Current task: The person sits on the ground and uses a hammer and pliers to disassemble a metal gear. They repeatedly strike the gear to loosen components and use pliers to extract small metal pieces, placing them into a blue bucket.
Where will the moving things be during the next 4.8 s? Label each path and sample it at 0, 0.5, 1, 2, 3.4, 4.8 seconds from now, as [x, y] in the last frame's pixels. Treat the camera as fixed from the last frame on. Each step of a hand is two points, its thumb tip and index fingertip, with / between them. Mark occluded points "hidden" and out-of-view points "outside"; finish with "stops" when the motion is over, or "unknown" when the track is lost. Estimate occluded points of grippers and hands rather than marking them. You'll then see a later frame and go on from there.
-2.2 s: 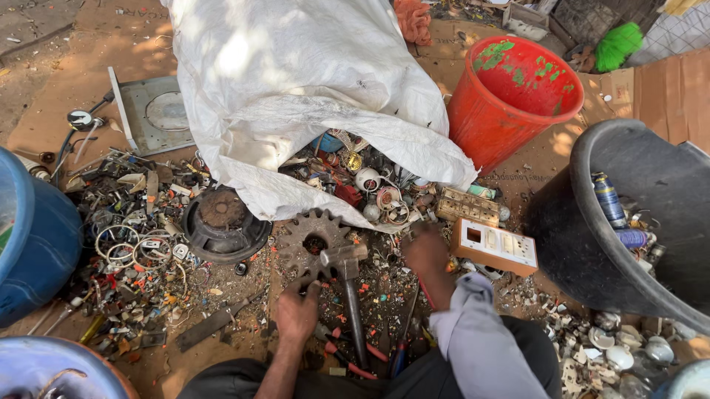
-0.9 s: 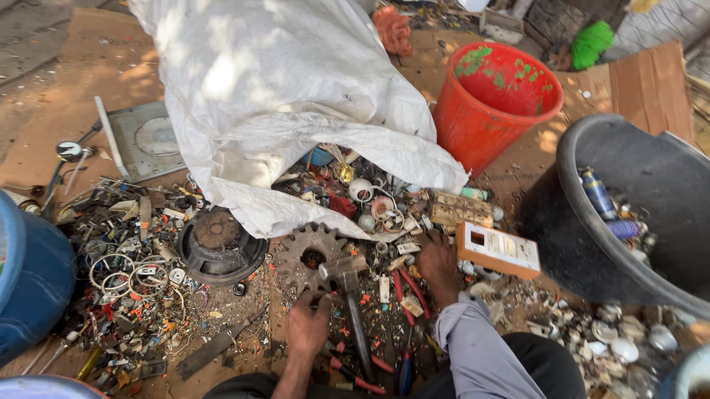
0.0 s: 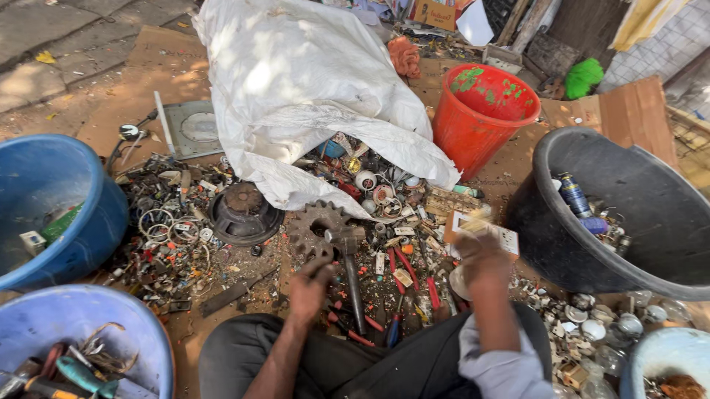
red-handled pliers: [401, 264] [401, 264] [421, 262] [426, 258] stops
small white switch module: [403, 277] [403, 277] [395, 270] [378, 256] hidden [353, 270]
left hand: [333, 271]/[336, 264] [324, 267]/[318, 258] [327, 267]/[322, 258] [347, 269]/[345, 260] [309, 279]/[305, 270] [343, 279]/[341, 270]
right hand: [453, 251]/[446, 243] [403, 267]/[411, 266] [423, 256]/[431, 267] [379, 269]/[380, 250] [268, 370]/[260, 357] [367, 277]/[364, 274]

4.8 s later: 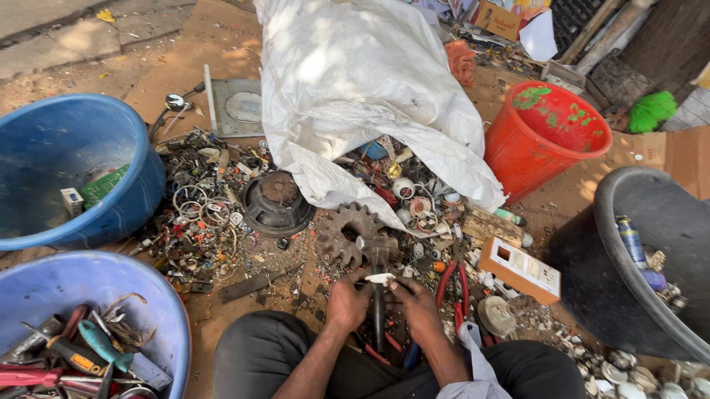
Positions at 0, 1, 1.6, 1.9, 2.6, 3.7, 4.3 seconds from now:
steel hammer: [378, 290] [370, 252] [388, 252] [371, 256] [382, 261] [385, 282] [367, 253]
small white switch module: [379, 278] [341, 246] stops
left hand: [369, 287]/[368, 277] [336, 253]/[335, 251] [334, 255]/[333, 253] [333, 255]/[333, 254] [329, 259]/[334, 259] [340, 253]/[338, 247] [338, 258]/[337, 258]
right hand: [393, 288]/[389, 284] [367, 269]/[375, 252] [380, 267]/[390, 248] [368, 271]/[378, 253] [378, 271]/[382, 254] [379, 284]/[379, 288] [370, 268]/[379, 247]

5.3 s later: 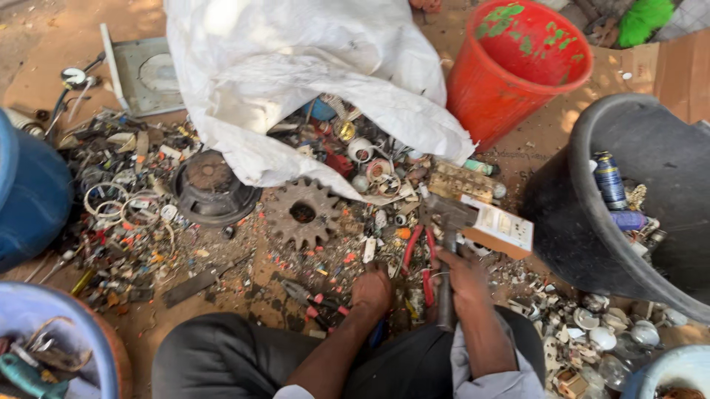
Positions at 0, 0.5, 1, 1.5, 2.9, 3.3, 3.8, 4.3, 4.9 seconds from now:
steel hammer: [448, 249] [424, 244] [386, 269] [332, 249] [330, 251] [348, 234] [368, 235] [339, 236] [331, 245]
small white switch module: [314, 238] [330, 240] [295, 240] [291, 236] [297, 238] [321, 282] hidden hidden [298, 236]
left hand: [391, 287]/[383, 279] [335, 250]/[326, 231] [284, 229]/[283, 227] [284, 233]/[280, 234] [287, 240]/[293, 230] [282, 239]/[287, 235] [313, 283]/[309, 272] [290, 245]/[293, 233] [288, 249]/[279, 225]
right hand: [436, 249]/[438, 246] [410, 251]/[413, 241] [378, 280]/[383, 268] [340, 272]/[346, 242] [337, 268]/[340, 241] [345, 259]/[356, 228] [358, 252]/[373, 226] [341, 262]/[353, 229] [336, 265]/[339, 245]

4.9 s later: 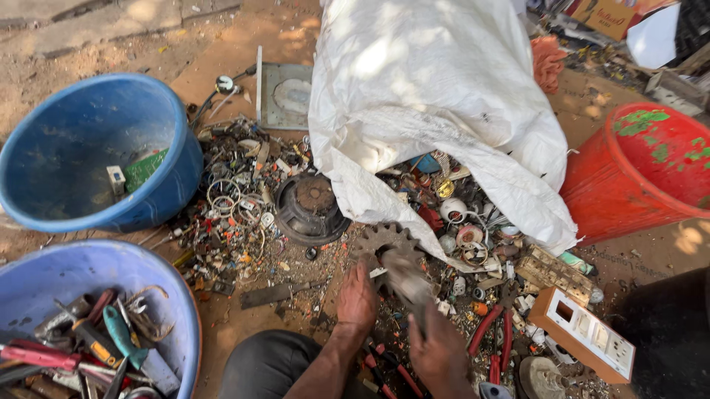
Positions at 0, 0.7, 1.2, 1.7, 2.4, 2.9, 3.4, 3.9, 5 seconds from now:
steel hammer: [413, 294] [423, 294] [432, 283] [387, 359] [368, 370] stops
small white switch module: [377, 272] [382, 271] [381, 275] [338, 262] [328, 265] [342, 277] [362, 310] [357, 303] hidden
small white switch module: [440, 312] [440, 312] [440, 312] [440, 312] [440, 312] [461, 304] [452, 324] [433, 305] [433, 305]
left hand: [363, 281]/[361, 255] [367, 283]/[363, 253] [366, 285]/[361, 255] [339, 266]/[338, 257] [339, 256]/[342, 270] [334, 261]/[353, 252] [356, 277]/[388, 279] [346, 275]/[364, 280] [376, 281]/[379, 288]
right hand: [414, 316]/[421, 297] [417, 313]/[432, 291] [419, 309]/[440, 285] [379, 375]/[379, 364] [432, 308]/[451, 305] [462, 316]/[466, 311] [456, 335]/[459, 323] [431, 349]/[438, 335] outside

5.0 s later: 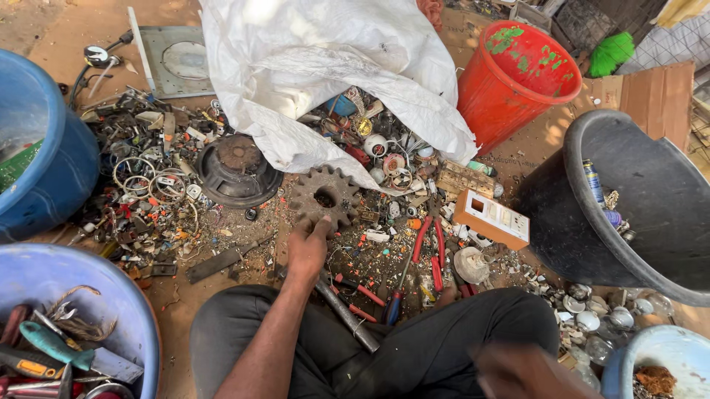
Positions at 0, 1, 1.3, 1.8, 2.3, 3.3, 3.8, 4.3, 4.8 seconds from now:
steel hammer: [336, 307] [336, 307] [336, 307] [336, 307] [328, 294] [388, 219] [372, 217] [369, 228] [354, 228]
small white switch module: hidden [316, 219] [321, 217] [323, 217] [313, 205] [331, 214] [321, 215] stops
left hand: [327, 219]/[331, 227] [334, 216]/[331, 215] [336, 215]/[335, 215] [330, 226]/[325, 213] [314, 217]/[304, 197] [315, 231]/[310, 199] [308, 232]/[308, 196] [313, 226]/[319, 205] [317, 226]/[310, 196]
right hand: [475, 364]/[473, 347] [398, 257]/[393, 250] [398, 242]/[393, 238] [411, 219]/[410, 210] [322, 306]/[325, 285] [372, 234]/[376, 223] [365, 232]/[365, 235] [365, 237]/[364, 250] [355, 243]/[363, 241]

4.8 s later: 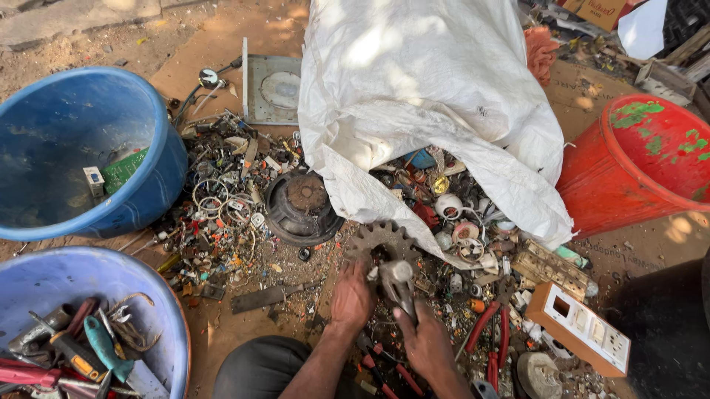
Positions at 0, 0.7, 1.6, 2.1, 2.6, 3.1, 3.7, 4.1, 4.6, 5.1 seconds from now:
steel hammer: [402, 293] [403, 291] [403, 293] [415, 288] [419, 291] [417, 284] [420, 318] [392, 384] outside outside
left hand: [362, 280]/[361, 246] [368, 280]/[370, 270] [372, 278]/[372, 272] [366, 278]/[370, 277] [359, 269]/[364, 265] [353, 262]/[356, 259] [374, 266]/[378, 272] [402, 304]/[404, 303] [438, 389]/[431, 384] [428, 397]/[426, 394]
right hand: [400, 312]/[409, 308] [397, 304]/[401, 306] [400, 305]/[408, 307] [410, 307]/[413, 300] [411, 308]/[413, 308] [412, 305]/[415, 311] [410, 326]/[407, 326] [383, 360]/[387, 362] [442, 393]/[441, 375] outside/[438, 391]

